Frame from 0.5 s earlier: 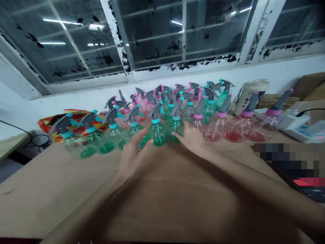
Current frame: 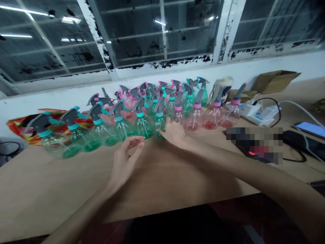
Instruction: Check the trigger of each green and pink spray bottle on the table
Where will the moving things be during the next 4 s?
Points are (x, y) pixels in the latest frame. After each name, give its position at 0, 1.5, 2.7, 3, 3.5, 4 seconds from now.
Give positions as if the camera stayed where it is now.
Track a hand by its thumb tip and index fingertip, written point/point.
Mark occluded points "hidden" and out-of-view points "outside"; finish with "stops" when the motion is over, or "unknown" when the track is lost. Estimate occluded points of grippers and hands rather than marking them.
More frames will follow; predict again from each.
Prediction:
green spray bottle: (160, 121) (150, 142) (148, 140) stops
left hand: (143, 144)/(142, 140) (154, 134)/(159, 119) (153, 133)/(157, 126) (154, 133)/(157, 125) (154, 134)/(157, 128) (154, 133)/(156, 128)
right hand: (159, 129)/(167, 119) (170, 156)/(166, 140) (173, 152)/(167, 140) stops

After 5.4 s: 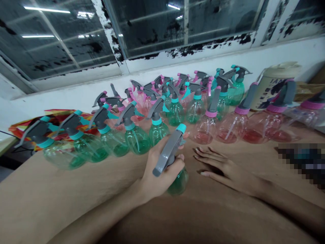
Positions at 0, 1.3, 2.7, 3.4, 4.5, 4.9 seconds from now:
green spray bottle: (174, 169) (174, 169) (174, 170) (175, 170) (178, 171) (175, 185)
left hand: (180, 157)/(187, 138) (182, 155)/(187, 142) (182, 152)/(185, 145) (183, 154)/(186, 137) (187, 153)/(186, 136) (191, 156)/(185, 134)
right hand: (205, 175)/(194, 156) (205, 175)/(194, 156) (205, 175)/(194, 157) (205, 175)/(194, 157) (205, 176)/(194, 157) (186, 195)/(184, 157)

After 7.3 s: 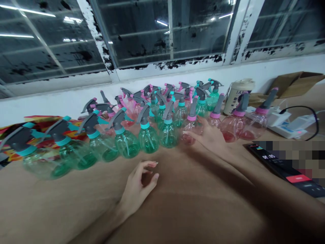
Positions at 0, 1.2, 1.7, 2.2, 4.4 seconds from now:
pink spray bottle: (190, 126) (169, 180) (161, 173) (161, 166) (161, 165)
left hand: (155, 174)/(155, 167) (175, 157)/(178, 143) (165, 156)/(172, 151) (168, 153)/(171, 151) (168, 154)/(172, 149)
right hand: (186, 131)/(198, 117) (161, 203)/(168, 164) (187, 163)/(183, 150) (187, 161)/(183, 149) (189, 161)/(183, 148)

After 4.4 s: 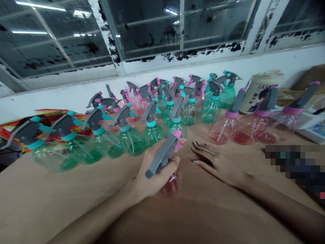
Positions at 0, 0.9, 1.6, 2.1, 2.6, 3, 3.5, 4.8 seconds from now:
pink spray bottle: (169, 172) (169, 172) (170, 170) (175, 169) (177, 169) (183, 169) (200, 176) (197, 170)
left hand: (176, 157)/(181, 151) (176, 156)/(178, 151) (178, 153)/(178, 151) (183, 152)/(183, 148) (184, 150)/(184, 149) (191, 152)/(188, 150) (208, 157)/(210, 157) (202, 186)/(188, 143)

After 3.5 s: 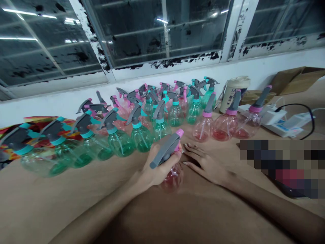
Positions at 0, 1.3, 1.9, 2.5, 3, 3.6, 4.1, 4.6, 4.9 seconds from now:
pink spray bottle: (171, 167) (172, 165) (184, 133) (182, 127) stops
pink spray bottle: (204, 123) (204, 123) (204, 123) (204, 123) (204, 123) (208, 128) (200, 159) (163, 184) (157, 180)
left hand: (180, 152)/(182, 152) (174, 176)/(165, 142) (141, 225)/(149, 193) (141, 227)/(153, 195) unknown
right hand: (187, 164)/(182, 151) (171, 180)/(175, 155) (185, 140)/(190, 126) (190, 140)/(196, 126) (202, 127)/(213, 115) (204, 131)/(212, 122) (193, 173)/(203, 149) (148, 214)/(163, 168) (153, 207)/(157, 163)

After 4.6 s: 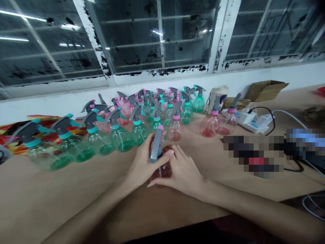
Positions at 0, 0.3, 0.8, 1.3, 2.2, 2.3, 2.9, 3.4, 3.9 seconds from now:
pink spray bottle: (160, 163) (155, 162) (150, 153) (150, 150) (150, 147) stops
left hand: (171, 151)/(164, 134) (159, 146)/(161, 135) (156, 143)/(160, 135) (158, 141)/(160, 138) (158, 144)/(159, 144) (159, 144)/(160, 142) (158, 144)/(158, 145) (159, 141)/(159, 141) (159, 141)/(158, 144)
right hand: (149, 184)/(160, 154) (152, 182)/(155, 152) (175, 158)/(170, 153) (175, 158)/(169, 151) stops

